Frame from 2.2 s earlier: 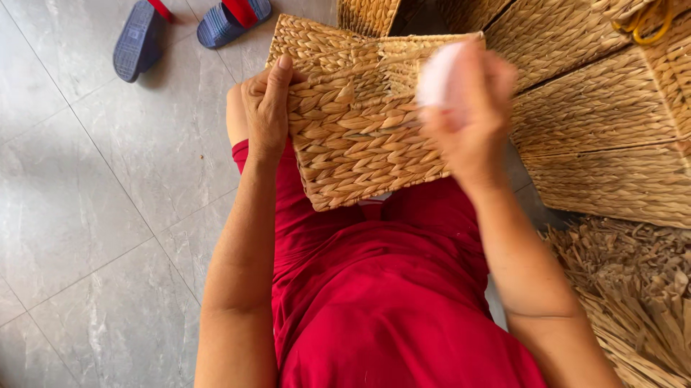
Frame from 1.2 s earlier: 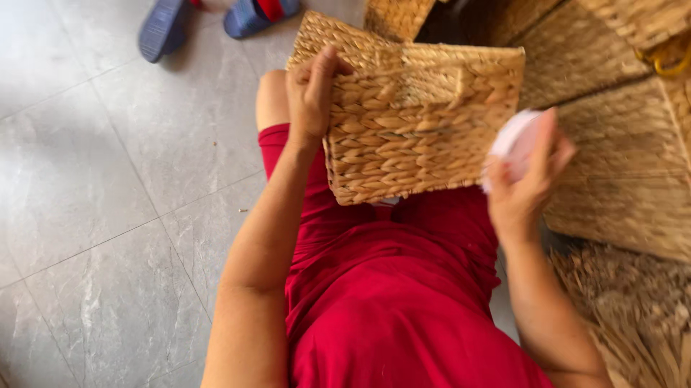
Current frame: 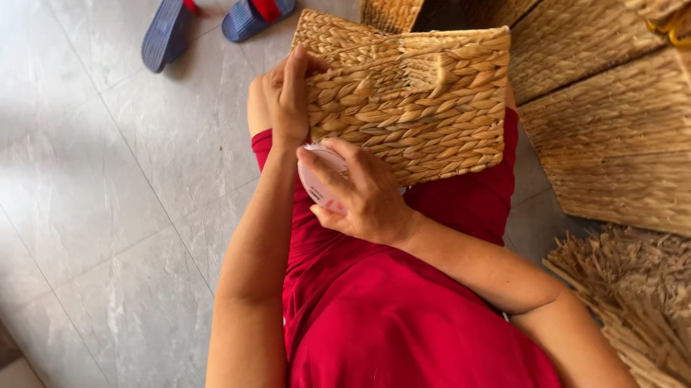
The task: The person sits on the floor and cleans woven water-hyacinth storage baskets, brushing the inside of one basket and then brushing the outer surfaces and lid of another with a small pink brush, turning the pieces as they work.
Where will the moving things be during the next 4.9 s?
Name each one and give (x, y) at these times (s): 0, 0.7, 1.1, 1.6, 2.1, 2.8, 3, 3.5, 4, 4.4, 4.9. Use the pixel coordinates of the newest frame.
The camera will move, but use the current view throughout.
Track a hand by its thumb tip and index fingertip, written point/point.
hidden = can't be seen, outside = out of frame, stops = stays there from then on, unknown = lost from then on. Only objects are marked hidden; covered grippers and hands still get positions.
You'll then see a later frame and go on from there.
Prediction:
woven water-hyacinth basket: (410, 108) (411, 111) (422, 108) (429, 96) (421, 105) (419, 112) (410, 118) (404, 117) (399, 112) (430, 110) (420, 115)
small pink brush: (323, 177) (329, 173) (529, 104) (323, 153) (520, 111) (525, 128) (460, 144) (495, 99) (485, 69) (356, 125) (542, 93)
left hand: (296, 50)/(324, 73) (298, 56)/(325, 74) (326, 44)/(353, 61) (314, 35)/(341, 54) (328, 37)/(357, 54) (320, 56)/(345, 70) (305, 59)/(335, 76) (295, 57)/(326, 77) (296, 55)/(326, 76) (311, 49)/(339, 73) (311, 54)/(343, 74)
right hand: (328, 197)/(320, 150) (332, 191)/(328, 141) (503, 113)/(560, 59) (320, 176)/(315, 123) (491, 116)/(546, 65) (491, 135)/(549, 87) (441, 155)/(482, 110) (464, 108)/(511, 61) (463, 90)/(513, 31) (348, 144)/(368, 93) (511, 94)/(574, 43)

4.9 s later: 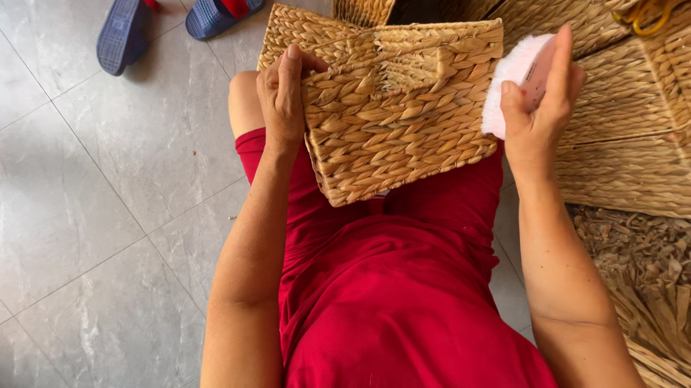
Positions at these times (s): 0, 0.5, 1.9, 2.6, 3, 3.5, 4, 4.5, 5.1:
woven water-hyacinth basket: (402, 110) (389, 96) (339, 106) (346, 102) (358, 111) (371, 106) (379, 110) (385, 102) (348, 107)
small pink brush: (520, 84) (326, 167) (293, 176) (299, 160) (489, 79) (301, 181) (467, 112) (355, 145) (281, 190)
left hand: (286, 50)/(320, 70) (265, 51)/(297, 74) (214, 54)/(249, 73) (216, 57)/(252, 73) (239, 59)/(273, 74) (238, 59)/(275, 75) (271, 58)/(305, 76) (261, 63)/(293, 77) (222, 58)/(258, 75)
right hand: (490, 86)/(549, 33) (328, 191)/(327, 147) (286, 192)/(282, 150) (292, 196)/(293, 145) (455, 101)/(503, 57) (307, 199)/(294, 156) (443, 127)/(487, 79) (348, 166)/(352, 117) (281, 208)/(271, 174)

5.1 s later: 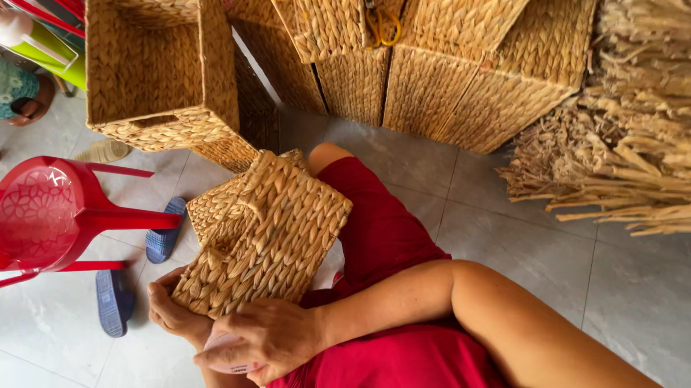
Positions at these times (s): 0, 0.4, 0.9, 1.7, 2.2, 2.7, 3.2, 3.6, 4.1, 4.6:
woven water-hyacinth basket: (262, 237) (266, 240) (257, 238) (272, 223) (280, 226) (272, 226) (269, 219) (274, 227) (268, 225) (275, 224)
small pink brush: (229, 352) (317, 167) (224, 344) (230, 339) (319, 166) (277, 262) (261, 313) (310, 206) (271, 245) (293, 254)
left hand: (146, 290)/(184, 273) (148, 284)/(188, 269) (136, 295)/(170, 282) (163, 277)/(204, 262) (173, 264)/(213, 250) (167, 274)/(210, 258) (166, 271)/(208, 257) (169, 268)/(211, 253) (163, 273)/(205, 259) (174, 261)/(211, 249)
right hand: (244, 363)/(205, 352) (311, 188)/(306, 150) (235, 357)/(192, 339) (253, 349)/(208, 332) (307, 181)/(304, 138) (284, 277)/(259, 254) (283, 318)/(246, 302) (314, 222)/(297, 181) (278, 253)/(256, 216) (300, 270)/(279, 234)

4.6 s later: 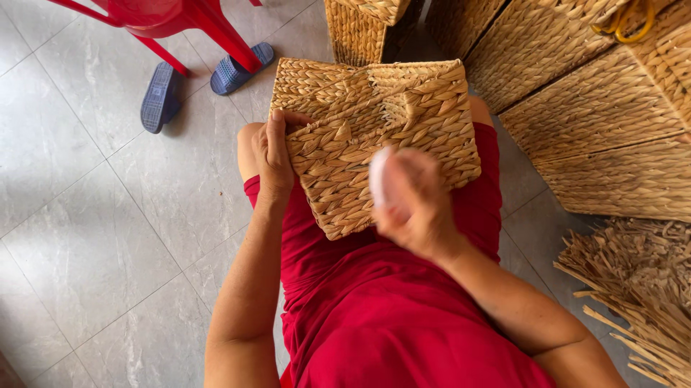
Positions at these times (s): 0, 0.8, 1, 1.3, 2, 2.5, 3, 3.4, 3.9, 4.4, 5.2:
woven water-hyacinth basket: (380, 142) (375, 152) (352, 167) (405, 157) (406, 146) (407, 139) (405, 143) (411, 140) (412, 140) (406, 147) (407, 138)
small pink brush: (387, 183) (493, 181) (512, 170) (612, 133) (584, 151) (335, 147) (434, 117) (375, 120) (356, 176) (535, 145) (525, 112)
left hand: (275, 111)/(307, 123) (462, 71)/(443, 77) (422, 94)/(414, 87) (240, 111)/(279, 120) (270, 104)/(287, 115) (259, 101)/(272, 107) (272, 95)/(287, 104) (267, 88)/(287, 97) (273, 86)/(294, 97) (272, 91)/(292, 99) (262, 90)/(296, 95)
right hand: (378, 201)/(392, 158) (499, 170)/(518, 140) (522, 165)/(541, 129) (647, 137)/(646, 94) (603, 152)/(619, 105) (339, 159)/(334, 120) (429, 129)/(447, 86) (370, 130)/(372, 89) (361, 186)/(363, 149) (517, 157)/(550, 108) (512, 124)/(536, 72)

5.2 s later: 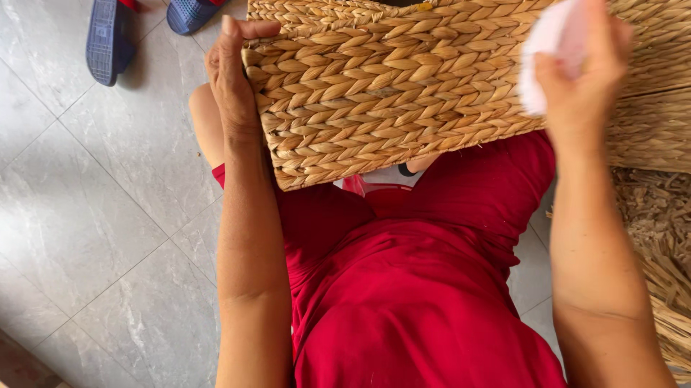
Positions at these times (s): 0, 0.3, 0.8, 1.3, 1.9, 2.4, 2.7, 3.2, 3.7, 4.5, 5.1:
small pink brush: (553, 52) (412, 55) (517, 30) (291, 154) (570, 97) (329, 128) (575, 42) (295, 82) (508, 34) (556, 52) (466, 89)
left hand: (226, 26)/(272, 32) (201, 28)/(266, 36) (196, 41)/(262, 48) (215, 35)/(254, 44) (234, 34)/(259, 37) (244, 35)/(261, 46) (246, 37)/(266, 48) (240, 41)/(259, 49) (249, 40)/(269, 42) (243, 38)/(262, 35) (239, 33)/(258, 32)
right hand: (534, 67)/outside (399, 81)/(420, 11) (505, 48)/outside (301, 173)/(293, 119) (535, 105)/(602, 50) (338, 140)/(329, 89) (549, 51)/outside (303, 102)/(303, 29) (480, 47)/outside (525, 62)/outside (459, 107)/(491, 54)

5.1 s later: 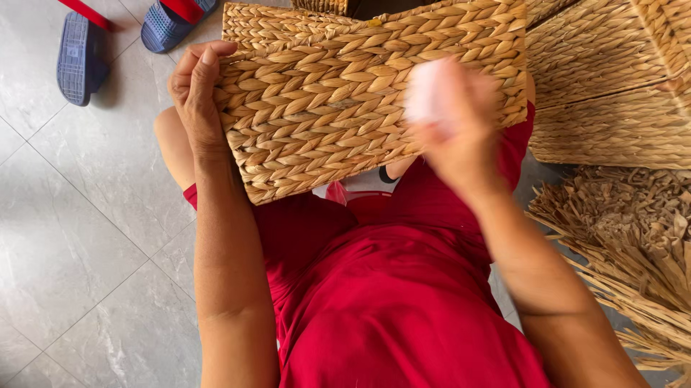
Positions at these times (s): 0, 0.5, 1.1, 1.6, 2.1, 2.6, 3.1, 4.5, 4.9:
small pink brush: (432, 99) (299, 170) (512, 70) (402, 50) (348, 74) (438, 51) (238, 181) (494, 41) (221, 169)
left hand: (208, 52)/(228, 51) (202, 47)/(224, 49) (204, 49)/(231, 54) (190, 54)/(219, 58) (198, 47)/(232, 51) (175, 51)/(222, 48) (185, 49)/(218, 35) (188, 53)/(217, 60) (187, 50)/(213, 51)
right hand: (427, 116)/(451, 66) (306, 186)/(300, 136) (488, 70)/(534, 17) (397, 70)/(411, 13) (342, 93)/(353, 34) (429, 67)/(453, 4) (259, 197)/(235, 150) (469, 49)/outside (229, 197)/(204, 137)

